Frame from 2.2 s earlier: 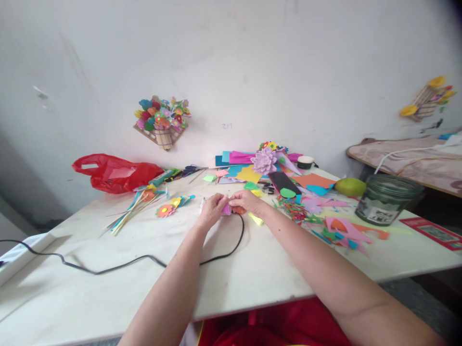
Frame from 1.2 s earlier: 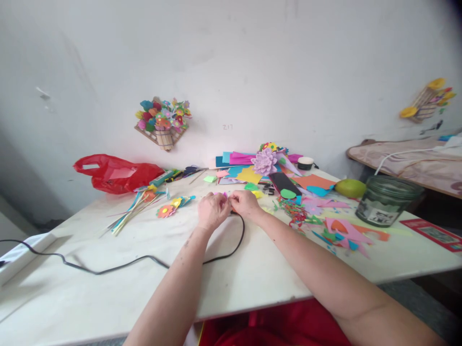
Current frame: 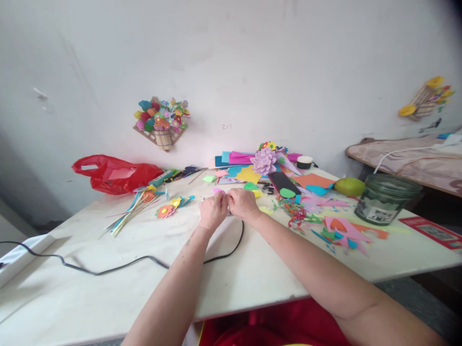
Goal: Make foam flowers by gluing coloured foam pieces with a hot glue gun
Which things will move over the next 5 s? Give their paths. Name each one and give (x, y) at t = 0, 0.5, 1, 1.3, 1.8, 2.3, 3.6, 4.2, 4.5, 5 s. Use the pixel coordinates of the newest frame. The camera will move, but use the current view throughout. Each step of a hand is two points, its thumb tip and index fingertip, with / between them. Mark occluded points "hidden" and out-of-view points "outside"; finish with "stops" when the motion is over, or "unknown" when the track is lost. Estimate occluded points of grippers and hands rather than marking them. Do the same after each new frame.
pink foam flower piece: (217, 191) (221, 190) (222, 192) (223, 193) (224, 194) (226, 198) (227, 197) (225, 203) (225, 204) (225, 212)
left hand: (224, 198)/(223, 201) (226, 194)/(222, 199) (225, 192)/(220, 199) (223, 193)/(220, 198) (222, 194)/(219, 199) (224, 195)/(220, 201) (232, 204)/(226, 187) (231, 206)/(231, 202) (232, 206)/(234, 207) (228, 198)/(236, 213)

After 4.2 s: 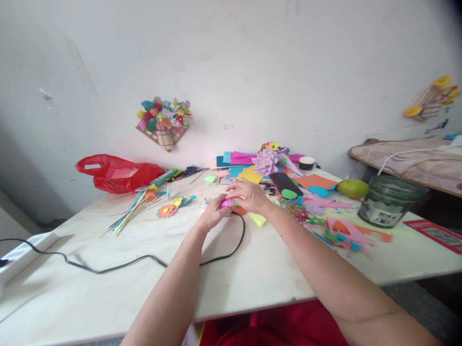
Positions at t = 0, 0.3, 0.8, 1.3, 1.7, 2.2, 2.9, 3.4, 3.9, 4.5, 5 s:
left hand: (232, 206)/(232, 202) (233, 207)/(235, 207) (229, 198)/(237, 213) unknown
right hand: (232, 197)/(225, 198) (230, 199)/(226, 201) (232, 196)/(228, 198) (228, 204)/(225, 202) (228, 204)/(226, 203) (229, 206)/(225, 202) (228, 202)/(226, 200) (228, 202)/(225, 200) stops

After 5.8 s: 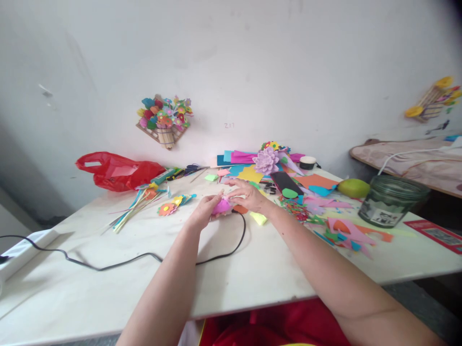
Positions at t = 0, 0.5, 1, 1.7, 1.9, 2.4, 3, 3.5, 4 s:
pink foam flower piece: (222, 207) (222, 207) (222, 206) (225, 207) (225, 208) (225, 208) (226, 208) (224, 196) (220, 193)
left hand: (223, 194)/(227, 204) (222, 194)/(227, 204) (219, 192)/(225, 205) (225, 197)/(228, 205) (227, 198)/(230, 204) (227, 197)/(230, 203) (229, 199)/(231, 203) (230, 198)/(230, 190) (226, 196)/(223, 185)
right hand: (230, 200)/(226, 200) (230, 201)/(228, 201) (231, 197)/(228, 196) (234, 201)/(230, 204) (236, 202)/(231, 204) (236, 201)/(230, 204) (236, 191)/(233, 189) (241, 189)/(239, 188) (241, 189)/(236, 185)

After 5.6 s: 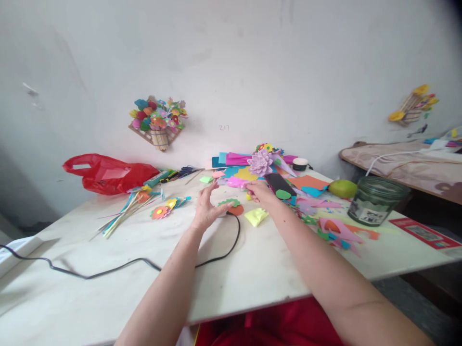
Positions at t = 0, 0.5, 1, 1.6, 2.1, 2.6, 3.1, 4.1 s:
pink foam flower piece: (235, 183) (238, 193) (240, 203) stops
left hand: (230, 206)/(219, 184) (217, 198)/(210, 187) (218, 218)/(221, 211) (211, 215)/(218, 210) (214, 214)/(219, 214) (214, 206)/(214, 209) (207, 198)/(208, 201) (206, 198)/(207, 200)

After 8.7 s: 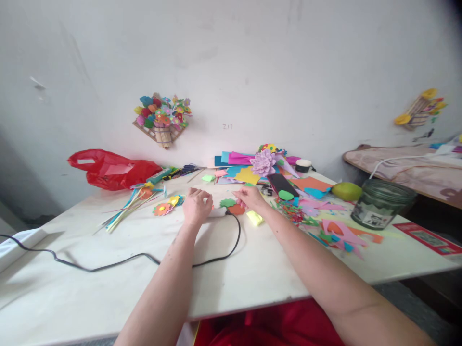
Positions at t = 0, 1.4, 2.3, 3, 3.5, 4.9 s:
green scalloped foam cutout: (230, 202) (224, 192) (208, 191) (207, 191) (204, 189) (182, 186)
white hot glue gun: (217, 212) (217, 212) (217, 212) (217, 212) (217, 212) (196, 212)
left hand: (210, 196)/(210, 200) (214, 192)/(216, 200) (207, 191)/(207, 193) (207, 190)/(206, 193) (203, 189)/(203, 193) (180, 187)/(179, 189)
right hand: (234, 193)/(237, 200) (232, 194)/(230, 196) (233, 199)/(231, 200) (232, 201)/(229, 200) (229, 195)/(230, 197) (207, 213)/(206, 208)

